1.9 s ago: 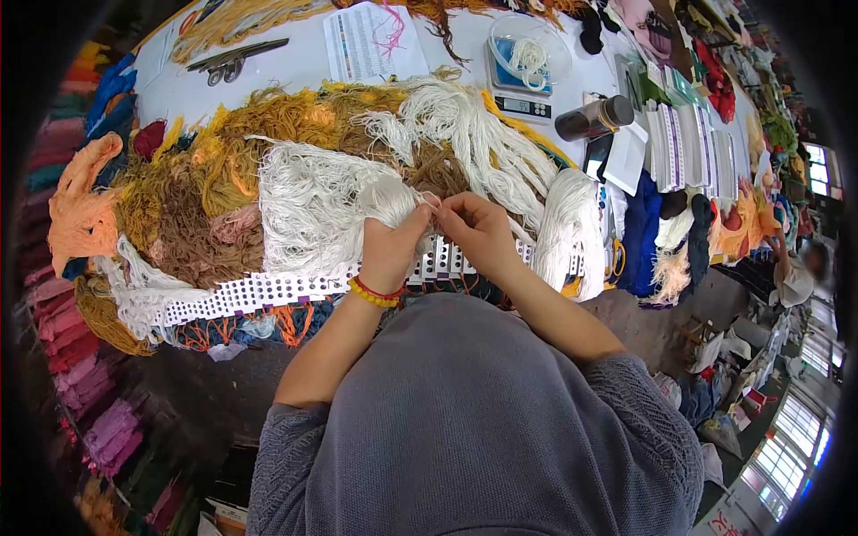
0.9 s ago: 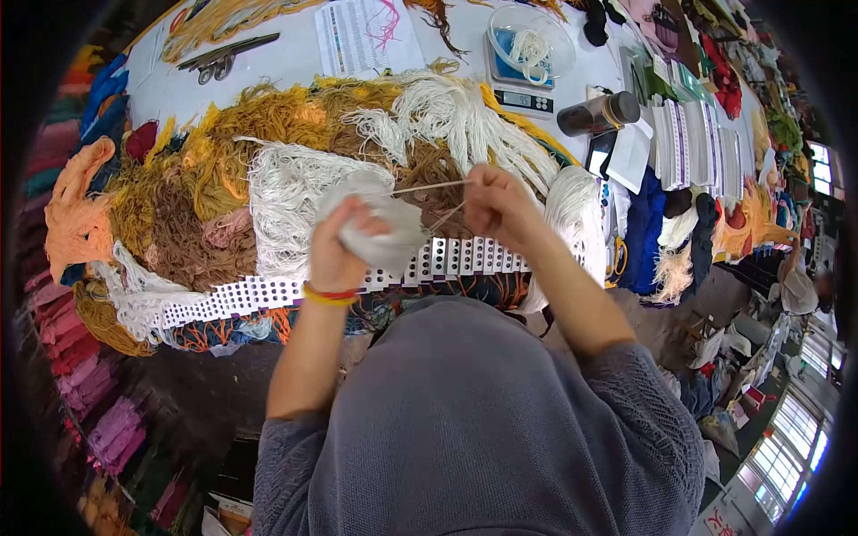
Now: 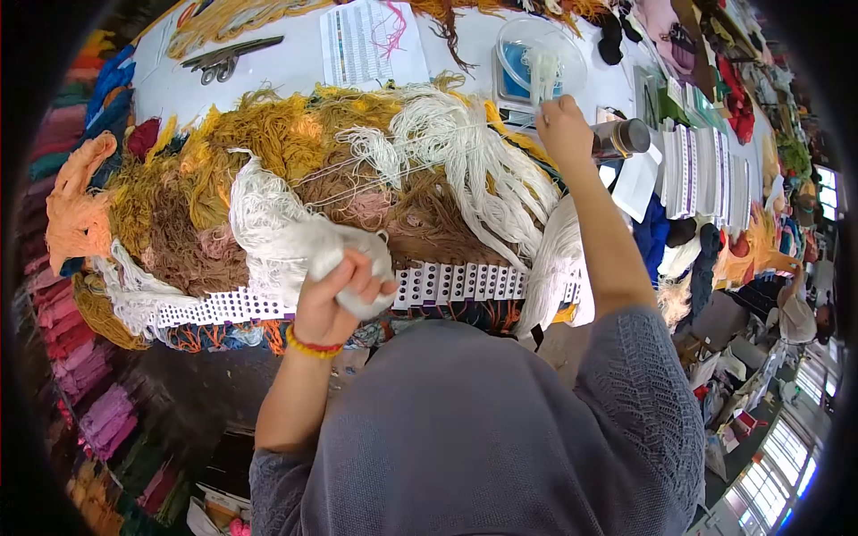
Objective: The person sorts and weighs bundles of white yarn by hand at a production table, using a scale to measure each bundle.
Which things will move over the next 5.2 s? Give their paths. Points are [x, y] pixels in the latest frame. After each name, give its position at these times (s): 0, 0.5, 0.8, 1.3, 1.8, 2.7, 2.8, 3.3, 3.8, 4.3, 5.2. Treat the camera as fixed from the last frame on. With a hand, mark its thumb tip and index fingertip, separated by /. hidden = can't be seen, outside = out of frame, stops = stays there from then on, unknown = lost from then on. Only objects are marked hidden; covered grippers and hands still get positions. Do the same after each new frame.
large white yarn hank: [292, 244] [291, 300] [283, 319] [288, 329] [297, 332] [301, 315] [301, 309] [271, 293] [191, 251] [207, 254] [312, 230]
small white yarn bundle: [543, 75] [443, 256] [408, 331] hidden hidden hidden hidden hidden hidden hidden hidden
small white yarn bundle: hidden hidden hidden hidden hidden hidden hidden [475, 227] [562, 208] [657, 141] [535, 65]
left hand: [341, 262]/[358, 261] [373, 295]/[415, 244] [387, 333]/[422, 275] [343, 308]/[408, 304] [399, 351]/[434, 323] [379, 345]/[392, 333] [386, 339]/[397, 330] [164, 277]/[173, 302] [54, 292]/[62, 294] [204, 191]/[216, 199] [368, 247]/[377, 257]
right hand: [542, 118]/[547, 115] [455, 259]/[459, 244] [431, 306]/[444, 295] [444, 324]/[448, 316] [409, 359]/[414, 350] [409, 350]/[411, 349] [409, 345]/[415, 342] [557, 228]/[549, 232] [720, 226]/[719, 238] unknown

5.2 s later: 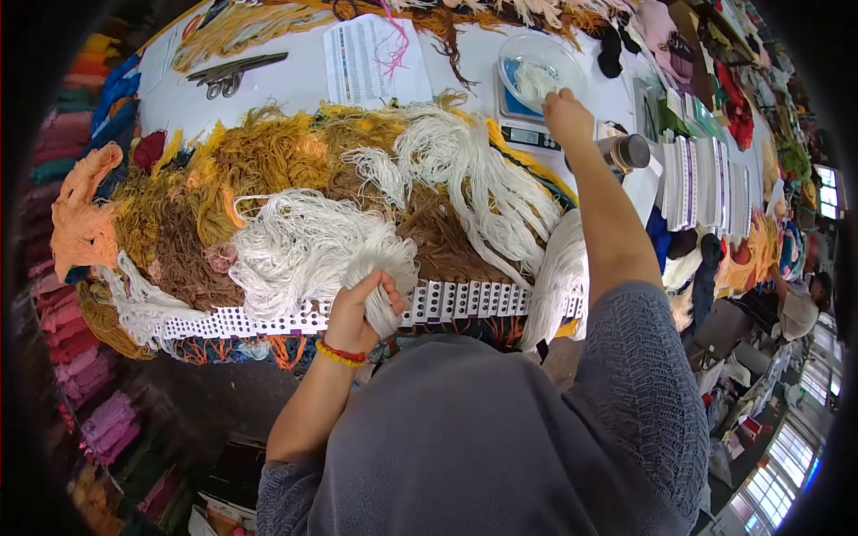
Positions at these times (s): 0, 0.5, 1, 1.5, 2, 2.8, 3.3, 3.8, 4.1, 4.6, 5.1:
large white yarn hank: [319, 252] [317, 248] [318, 260] [323, 267] [316, 277] [241, 272] [245, 286] [282, 267] [306, 254] [330, 247] [329, 245]
left hand: [374, 268]/[383, 278] [406, 242]/[422, 240] [415, 253]/[428, 251] [417, 264]/[435, 256] [412, 278]/[423, 265] [190, 252]/[202, 256] [225, 254]/[244, 261] [295, 281]/[316, 299] [362, 276]/[372, 290] [406, 267]/[411, 280] [394, 271]/[399, 278]
right hand: [549, 107]/[552, 104] [458, 234]/[459, 226] [435, 264]/[431, 268] [426, 278]/[425, 279] [436, 287]/[433, 293] unknown

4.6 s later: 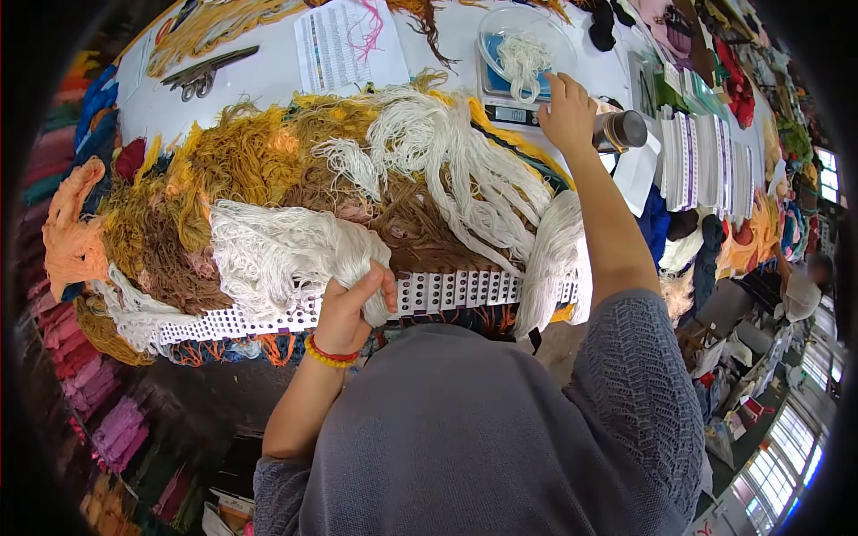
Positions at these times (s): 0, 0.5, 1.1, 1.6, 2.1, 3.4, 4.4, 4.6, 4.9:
large white yarn hank: [295, 255] [298, 249] [271, 285] [260, 337] [238, 360] [253, 354] [261, 349] stops
small white yarn bundle: [523, 63] [516, 61] [449, 229] [407, 332] [459, 301] hidden hidden hidden hidden
left hand: [375, 270]/[382, 282] [367, 272]/[374, 278] [336, 271]/[367, 275] [351, 344]/[378, 324] [253, 346]/[270, 357] [302, 338]/[331, 340] [355, 378]/[372, 350] [347, 373]/[366, 348] [344, 370]/[364, 343]
right hand: [548, 103]/[549, 76] [526, 104]/[530, 71] [418, 314]/[417, 312] [374, 350]/[377, 346] [487, 299]/[499, 293] [360, 391]/[366, 378] [368, 379]/[374, 372] [378, 369]/[380, 367] [365, 369]/[376, 374]

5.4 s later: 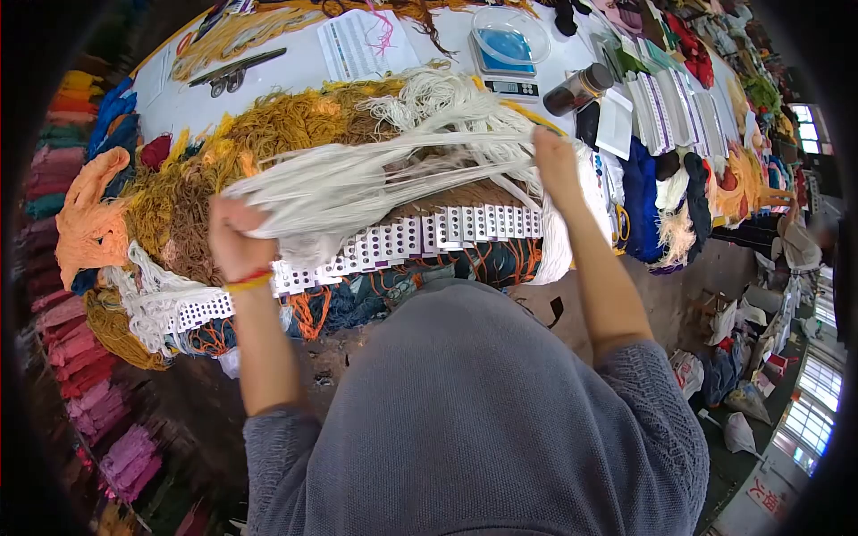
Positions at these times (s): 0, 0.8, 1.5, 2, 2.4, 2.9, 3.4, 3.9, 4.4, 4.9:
large white yarn hank: [322, 196] [211, 208] [317, 130] [358, 130] [356, 142] [358, 146] [347, 157] [341, 159] [242, 224] [313, 169]
small white yarn bundle: [469, 150] [595, 154] [587, 7] [537, 6] [513, 36] stops
left hand: [226, 197]/[227, 215] [66, 236]/[77, 249] [372, 121]/[384, 130] [403, 146]/[415, 156] [417, 158]/[426, 166] [447, 134]/[466, 138] [436, 142]/[458, 142] [407, 148]/[422, 154] [127, 252]/[135, 253] [386, 133]/[394, 144]
right hand: [540, 130]/[531, 143] [684, 146]/[689, 152] unknown

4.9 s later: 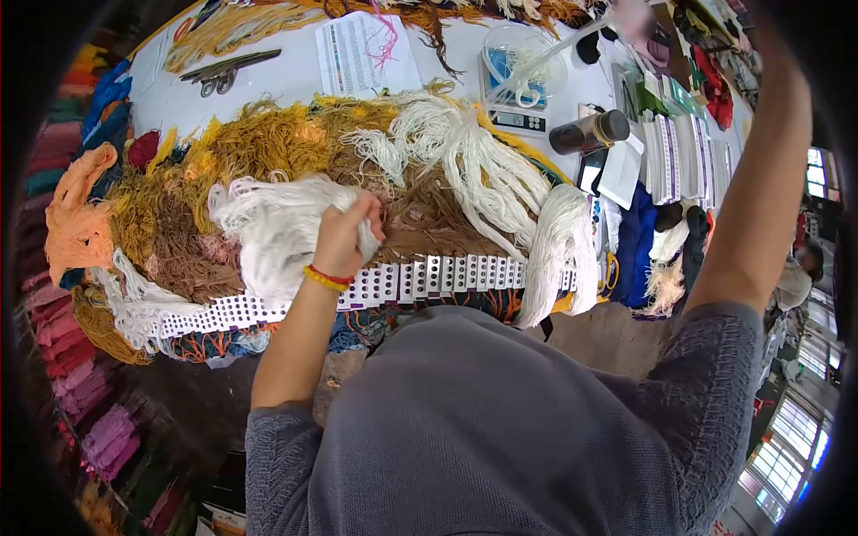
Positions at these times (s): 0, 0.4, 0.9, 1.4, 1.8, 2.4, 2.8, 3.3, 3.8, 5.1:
large white yarn hank: [284, 230] [303, 229] [316, 218] [329, 212] [329, 211] [308, 237] [307, 290] [311, 311] [309, 310] [307, 294]
small white yarn bundle: [527, 74] [527, 74] [525, 66] [526, 67] [525, 68] [482, 187] [450, 252] hidden hidden hidden
left hand: [363, 193]/[372, 205] [389, 224]/[397, 234] [404, 233]/[411, 243] [417, 223]/[424, 231] [410, 231]/[415, 234] [386, 226]/[407, 224] [413, 286]/[435, 248] [375, 281]/[419, 280] [408, 312]/[437, 287] [397, 306]/[405, 296]

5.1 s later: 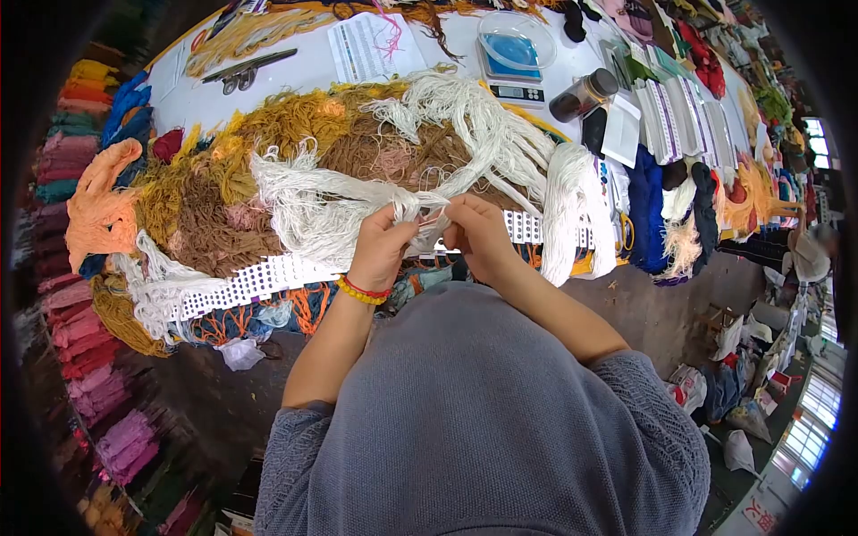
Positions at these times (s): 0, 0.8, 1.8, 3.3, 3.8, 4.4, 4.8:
large white yarn hank: [332, 212] [317, 185] [215, 247] [347, 160] [351, 162] [354, 156] [357, 157]
small white yarn bundle: hidden [464, 147] [623, 174] [508, 42] stops
left hand: [418, 220]/[425, 212] [213, 184]/[218, 210] [89, 249]/[97, 263] [409, 170]/[420, 175] [435, 151]/[447, 149] [407, 168]/[422, 183] [419, 177]/[431, 180]
right hand: [446, 212]/[442, 216] [532, 127]/[529, 145] [737, 133]/[740, 145] [524, 72]/[526, 66] [443, 166]/[440, 166] [531, 78]/[533, 64] [522, 72]/[523, 67]

